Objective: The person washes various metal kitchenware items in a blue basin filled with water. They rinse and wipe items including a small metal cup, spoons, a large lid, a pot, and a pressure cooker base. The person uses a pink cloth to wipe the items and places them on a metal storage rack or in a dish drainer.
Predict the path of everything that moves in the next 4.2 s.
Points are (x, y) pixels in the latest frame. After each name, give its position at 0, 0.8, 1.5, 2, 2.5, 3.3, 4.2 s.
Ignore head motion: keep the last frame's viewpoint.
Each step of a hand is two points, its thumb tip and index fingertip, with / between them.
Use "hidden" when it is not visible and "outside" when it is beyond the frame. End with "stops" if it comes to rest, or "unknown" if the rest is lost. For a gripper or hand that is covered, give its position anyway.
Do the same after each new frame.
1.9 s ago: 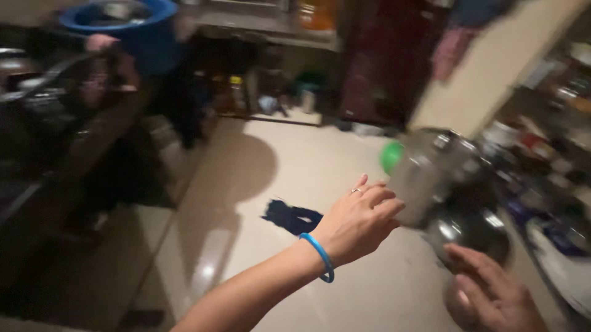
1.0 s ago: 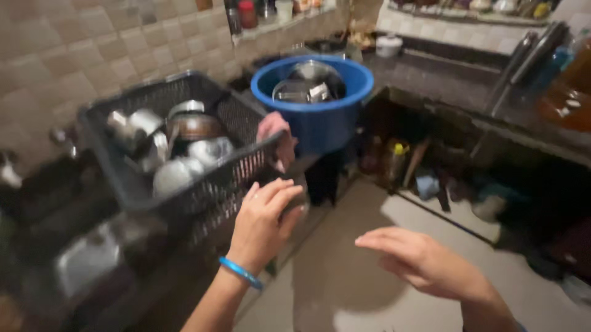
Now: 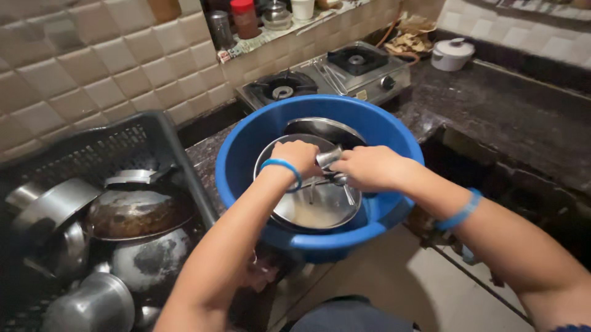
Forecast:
small steel cup: (328, 158) (329, 171) (321, 167) (340, 107) (383, 99) outside hidden
steel tea strainer: hidden hidden hidden (313, 150) (319, 116) outside hidden
left hand: (322, 176)/(314, 162) (292, 162)/(291, 161) (287, 172)/(286, 171) (291, 158)/(286, 167) (298, 135)/(306, 151) (560, 251)/(559, 276) unknown
right hand: (353, 185)/(335, 170) (337, 170)/(314, 154) (324, 169)/(315, 150) (355, 106)/(345, 95) (407, 95)/(392, 103) outside unknown

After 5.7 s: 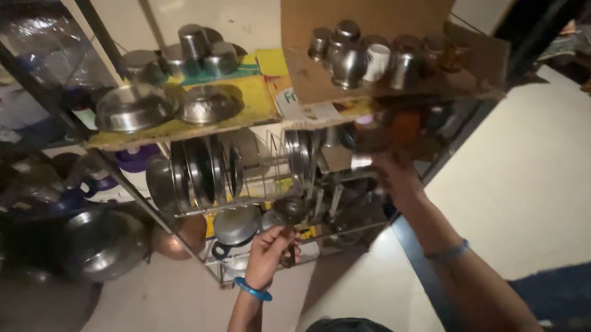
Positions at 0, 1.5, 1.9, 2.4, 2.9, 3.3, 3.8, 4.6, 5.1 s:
steel tea strainer: (290, 218) (330, 228) (336, 222) (335, 223) hidden hidden hidden hidden hidden
left hand: (290, 233)/(298, 235) (324, 208)/(322, 203) (337, 224)/(333, 216) (343, 231)/(339, 223) (298, 269)/(290, 263) outside unknown
right hand: (372, 160)/(376, 150) (327, 226)/(326, 224) (331, 207)/(333, 211) (330, 208)/(334, 214) (315, 223)/(311, 226) outside outside unknown

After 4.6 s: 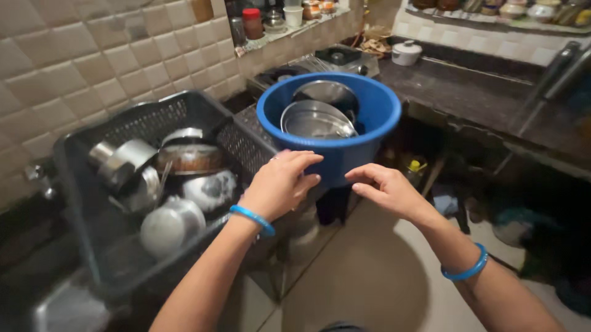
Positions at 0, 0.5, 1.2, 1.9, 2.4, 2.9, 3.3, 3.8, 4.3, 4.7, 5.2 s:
bunch of steel spoons and fork: (323, 127) (323, 127) (330, 131) (309, 131) (312, 124) (310, 124) (309, 122) (328, 87) (378, 69) (568, 93) outside
left hand: (317, 180)/(318, 159) (319, 136)/(318, 124) (319, 141)/(315, 137) (294, 134)/(292, 134) (295, 131)/(293, 132) (295, 129)/(292, 128) (301, 126)/(298, 131) (331, 99)/(326, 102) (370, 91)/(361, 90) (540, 113)/(524, 112) outside
right hand: (356, 189)/(349, 177) (348, 131)/(340, 123) (329, 127)/(327, 127) (340, 142)/(335, 134) (339, 149)/(335, 148) (337, 142)/(331, 148) (317, 118)/(316, 117) (328, 76)/(327, 77) (371, 84)/(361, 93) (549, 115)/(536, 114) outside

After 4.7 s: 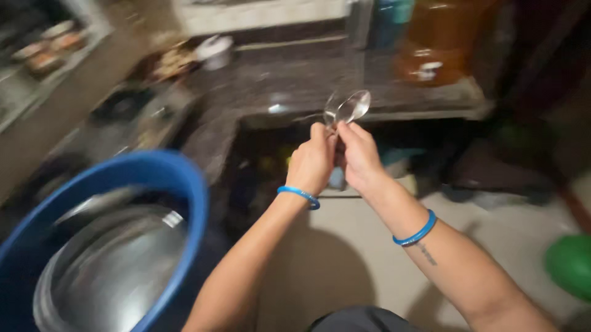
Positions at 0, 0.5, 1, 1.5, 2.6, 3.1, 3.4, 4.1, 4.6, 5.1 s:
bunch of steel spoons and fork: (345, 111) (554, 76) outside outside outside outside outside outside outside hidden
left hand: (335, 134)/(323, 135) (537, 94)/(523, 99) outside outside outside unknown
right hand: (343, 123)/(333, 128) (564, 89)/(539, 102) outside outside unknown

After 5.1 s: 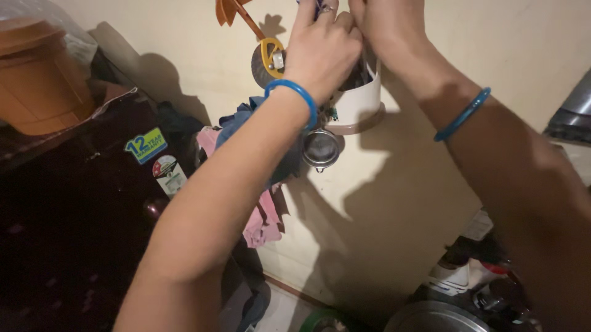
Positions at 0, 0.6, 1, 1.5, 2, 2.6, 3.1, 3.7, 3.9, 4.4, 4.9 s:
left hand: (345, 40)/(345, 33) (352, 58)/(353, 47) (342, 64)/(341, 49) (331, 110)/(331, 93) (15, 325)/(5, 292) unknown

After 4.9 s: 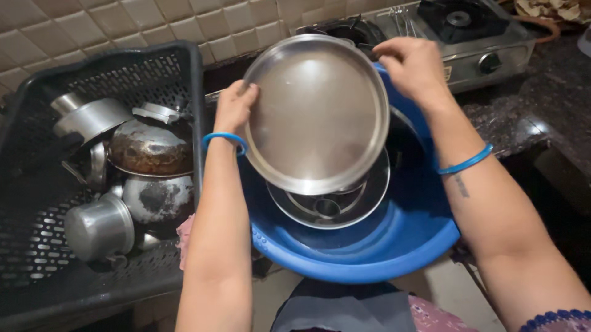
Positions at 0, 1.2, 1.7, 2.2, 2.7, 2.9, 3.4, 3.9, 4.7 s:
large round steel plate: (316, 114) (284, 73) (296, 58) (376, 52) outside outside hidden hidden hidden
small shallow steel bowl: hidden (344, 175) (407, 158) (506, 217) outside outside hidden hidden hidden
left hand: (256, 86)/(258, 89) (222, 84)/(231, 85) (243, 80)/(248, 81) (320, 106)/(327, 105) (514, 227)/(535, 226) outside outside unknown
right hand: (378, 61)/(374, 52) (347, 181)/(322, 171) (418, 138)/(399, 114) outside outside outside unknown

